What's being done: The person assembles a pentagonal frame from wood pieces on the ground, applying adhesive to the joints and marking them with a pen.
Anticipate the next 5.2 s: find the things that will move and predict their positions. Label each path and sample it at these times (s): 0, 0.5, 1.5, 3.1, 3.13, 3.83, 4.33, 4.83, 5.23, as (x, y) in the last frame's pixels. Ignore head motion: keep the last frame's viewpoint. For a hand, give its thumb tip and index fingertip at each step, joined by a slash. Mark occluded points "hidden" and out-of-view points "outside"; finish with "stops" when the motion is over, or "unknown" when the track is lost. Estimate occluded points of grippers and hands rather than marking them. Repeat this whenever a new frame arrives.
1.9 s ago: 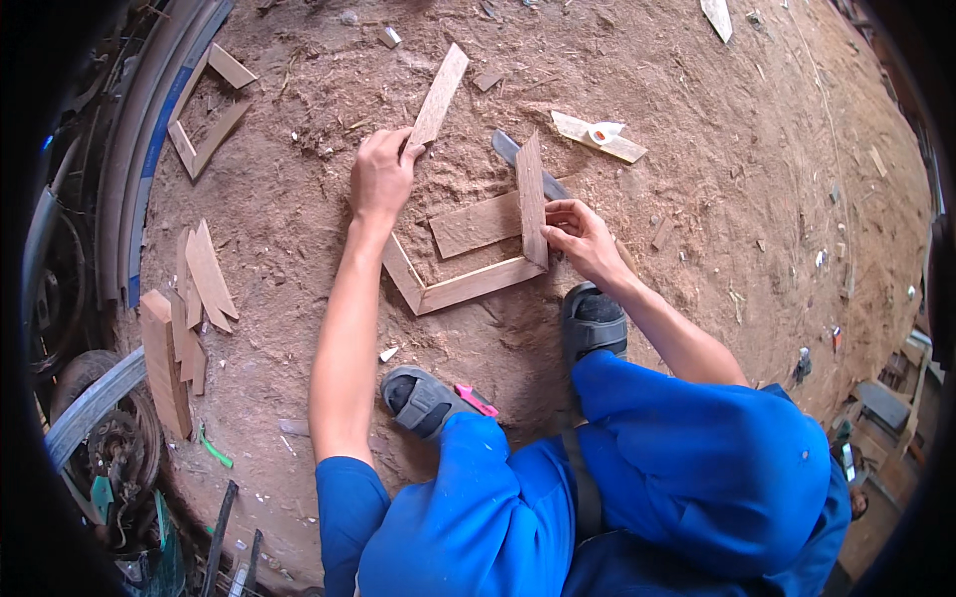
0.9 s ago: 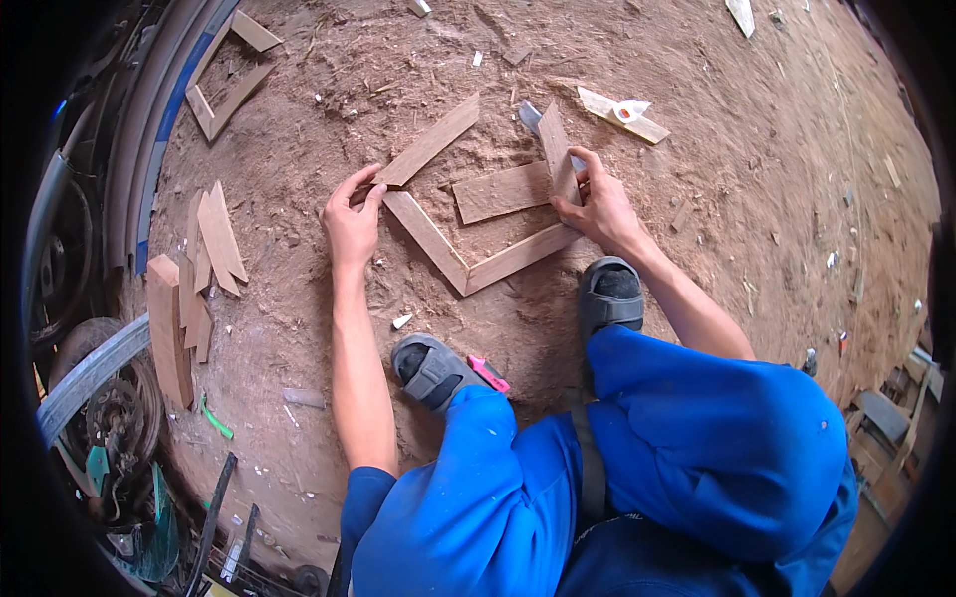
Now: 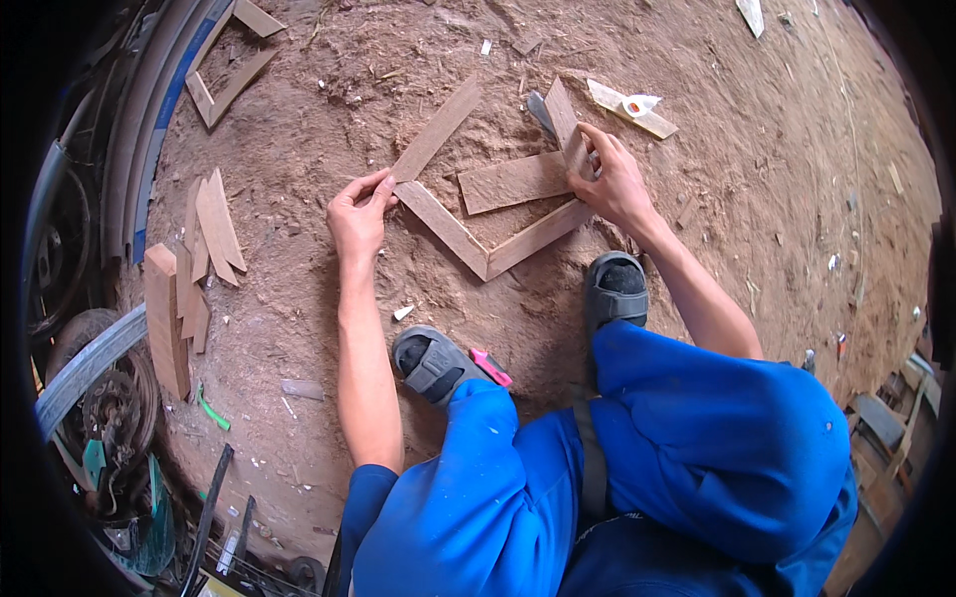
three-piece wooden frame section: (538, 236) (543, 235) (543, 239) (551, 250) (553, 249) (551, 257) (540, 260) stops
mitered brown wood strip: (438, 130) (438, 131) (437, 141) (433, 170) (436, 169) (454, 148) (469, 136) stops
left hand: (389, 178)/(386, 170) (388, 180)/(385, 171) (389, 188)/(386, 178) (381, 237)/(379, 224) (382, 237)/(380, 224) (381, 206)/(382, 192) (390, 180)/(391, 166) stops
right hand: (577, 174)/(583, 124) (574, 173)/(581, 124) (569, 177)/(578, 129) (573, 97)/(542, 122) (575, 97)/(540, 123) (626, 140)/(516, 99) (628, 147)/(532, 95) (623, 139)/(533, 96) (621, 142)/(533, 98)

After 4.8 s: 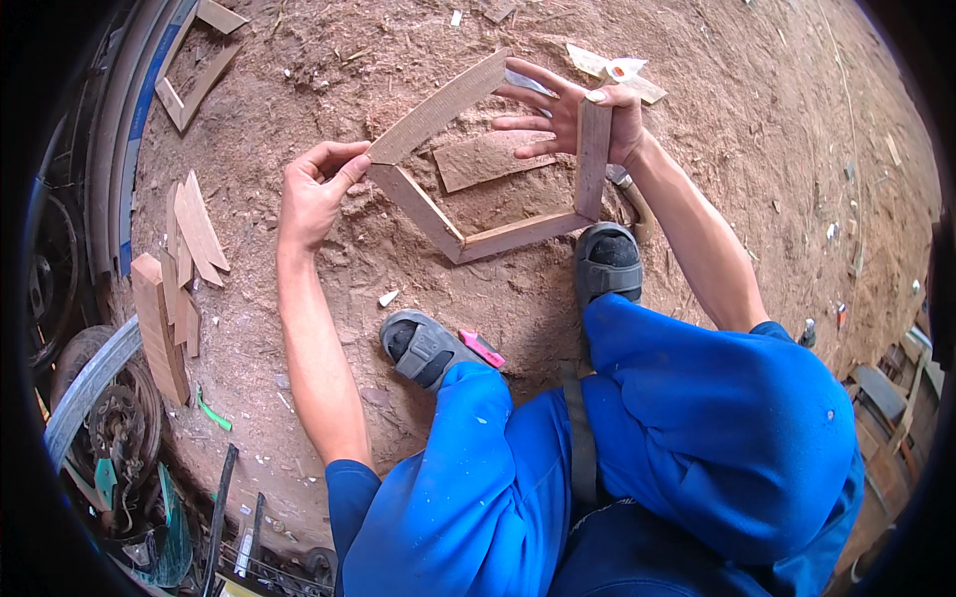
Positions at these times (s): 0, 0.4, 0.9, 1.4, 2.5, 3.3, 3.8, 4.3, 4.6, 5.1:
mitered brown wood strip: (439, 109) (441, 114) (448, 117) (408, 108) (330, 127) stops
mitered tan wood strip: hidden hidden hidden hidden hidden outside (420, 15) (448, 169) (430, 121) (419, 113)
left hand: (366, 159)/(366, 145) (363, 162)/(363, 147) (365, 165)/(368, 150) (352, 166)/(354, 155) (325, 340)/(306, 318) (387, 364)/(380, 340) (397, 343)/(389, 318) (389, 240)/(364, 186) (370, 161)/(367, 156) (364, 149)/(360, 143)
right hand: (604, 103)/(506, 65) (602, 107)/(507, 66) (603, 109)/(512, 63) (527, 88)/(521, 76) outside outside (495, 40)/(467, 22) (547, 147)/(498, 143) (503, 95)/(483, 103) (456, 73)/(460, 71)

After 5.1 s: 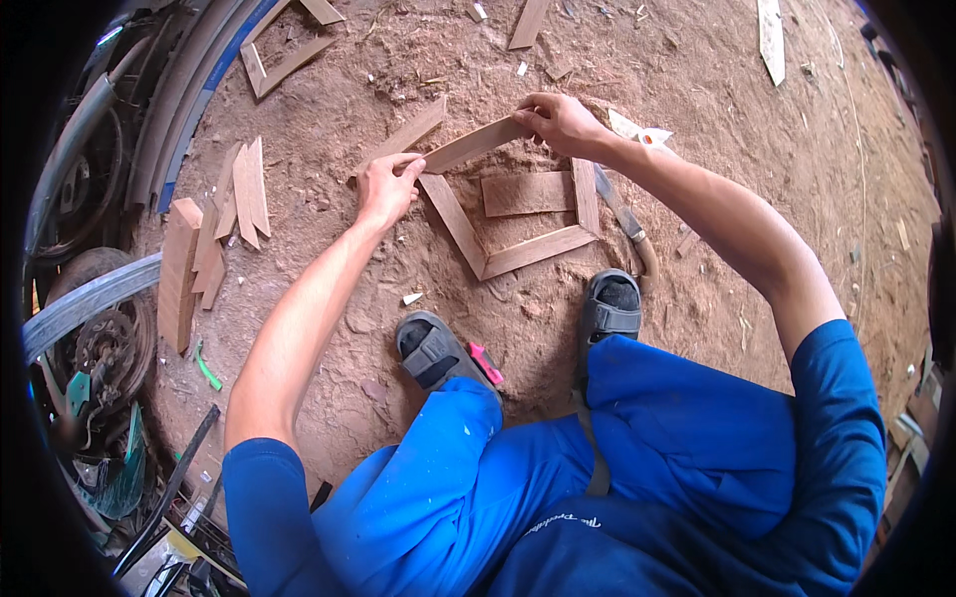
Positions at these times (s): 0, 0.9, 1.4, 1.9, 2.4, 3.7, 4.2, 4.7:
three-piece wooden frame section: (538, 248) (538, 248) (538, 257) (523, 252) (523, 255) (543, 226) (552, 243) (550, 264)
mitered tan wood strip: (475, 143) (481, 142) (481, 137) (478, 125) (466, 127) (410, 183) (423, 202) (425, 216)
left hand: (421, 163)/(417, 156) (422, 171)/(421, 169) (419, 166)/(421, 158) (415, 154)/(412, 151) (402, 166)/(399, 161) (387, 240)/(386, 234) (400, 259)/(399, 254) (404, 272)/(405, 269)
right hand: (514, 116)/(516, 115) (521, 100)/(517, 104) (526, 96)/(521, 99) (533, 89)/(529, 92) (576, 98)/(589, 90) (524, 137)/(511, 106) (525, 152)/(518, 133) (534, 182)/(523, 148)

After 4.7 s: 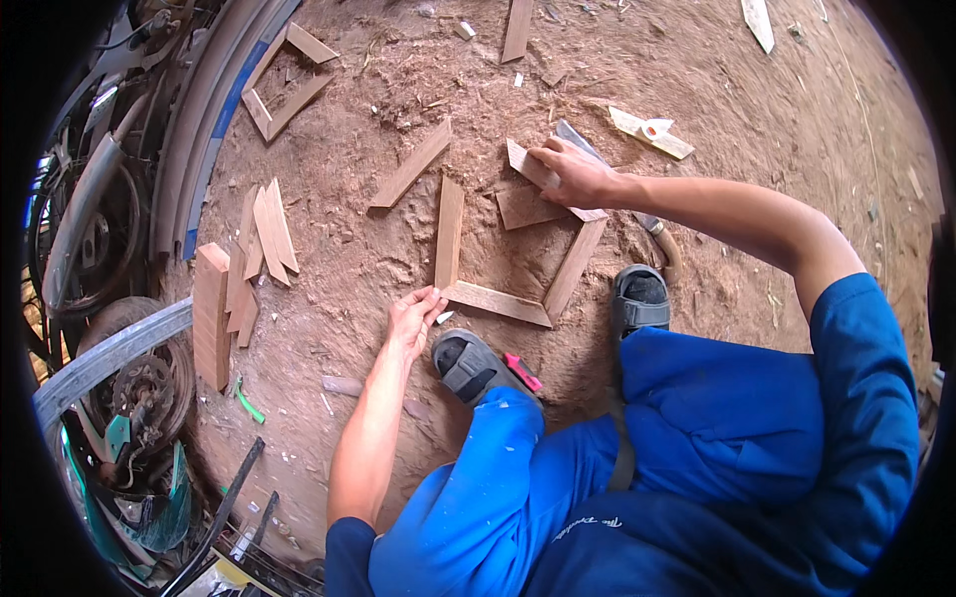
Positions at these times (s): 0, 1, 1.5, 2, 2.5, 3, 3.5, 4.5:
small white glue bottle: (656, 128) (656, 128) (656, 128) (656, 128) (656, 128) (656, 128) (668, 94) (662, 100)
right hand: (549, 189)/(534, 157) (549, 192)/(532, 149) (546, 194)/(531, 148) (623, 93)/(619, 71) (674, 159)/(678, 132) (676, 147)/(683, 116) (657, 99)/(669, 88) (666, 153)/(675, 133)

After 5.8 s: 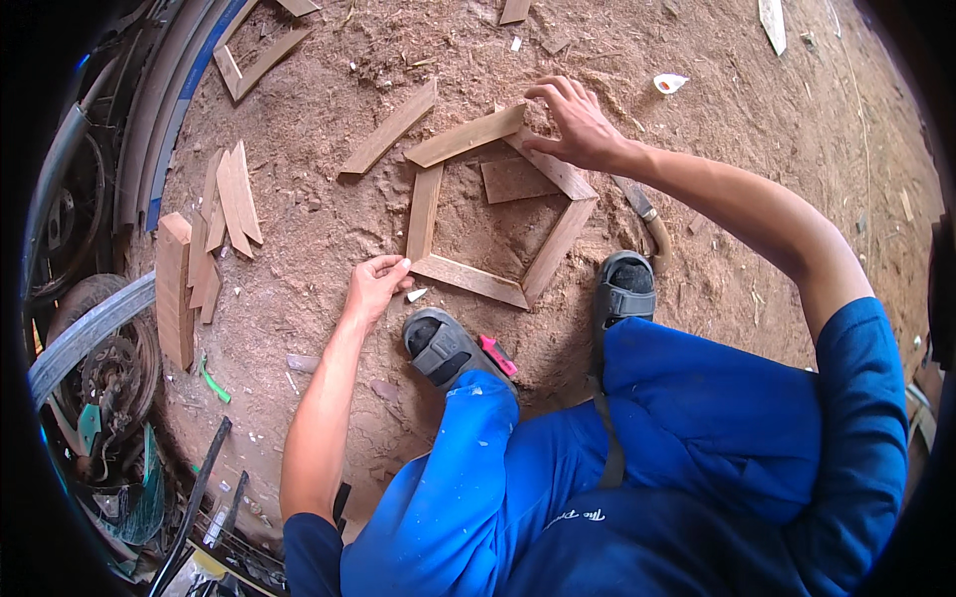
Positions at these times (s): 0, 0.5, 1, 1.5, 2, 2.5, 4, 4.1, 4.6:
left hand: (407, 261)/(405, 260) (405, 263)/(403, 261) (406, 261)/(405, 260) (401, 242)/(391, 239) (481, 178)/(411, 133) unknown
right hand: (524, 141)/(525, 92) (511, 132)/(504, 103) (511, 126)/(504, 99) (496, 180)/(508, 103) (486, 181)/(505, 102) (487, 173)/(502, 102) (480, 17)/outside outside outside

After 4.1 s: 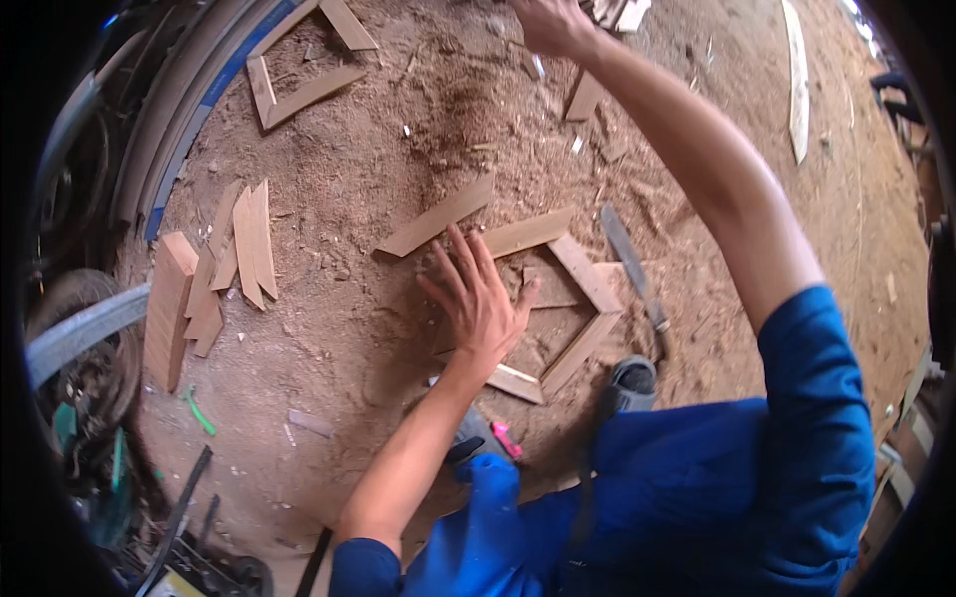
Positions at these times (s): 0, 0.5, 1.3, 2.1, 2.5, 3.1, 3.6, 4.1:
blue marker pen: outside (494, 64) (499, 248) (496, 258) (513, 283) (576, 234) (579, 235) (573, 241)
left hand: (534, 281)/(467, 234) (525, 283)/(468, 234) (481, 261)/(460, 231) (476, 257)/(463, 229) stops
right hand: (519, 20)/outside outside (504, 242)/(515, 222) (497, 255)/(508, 237) (511, 283)/(525, 265) (574, 228)/(589, 218) (571, 231)/(587, 218) (571, 237)/(584, 226)

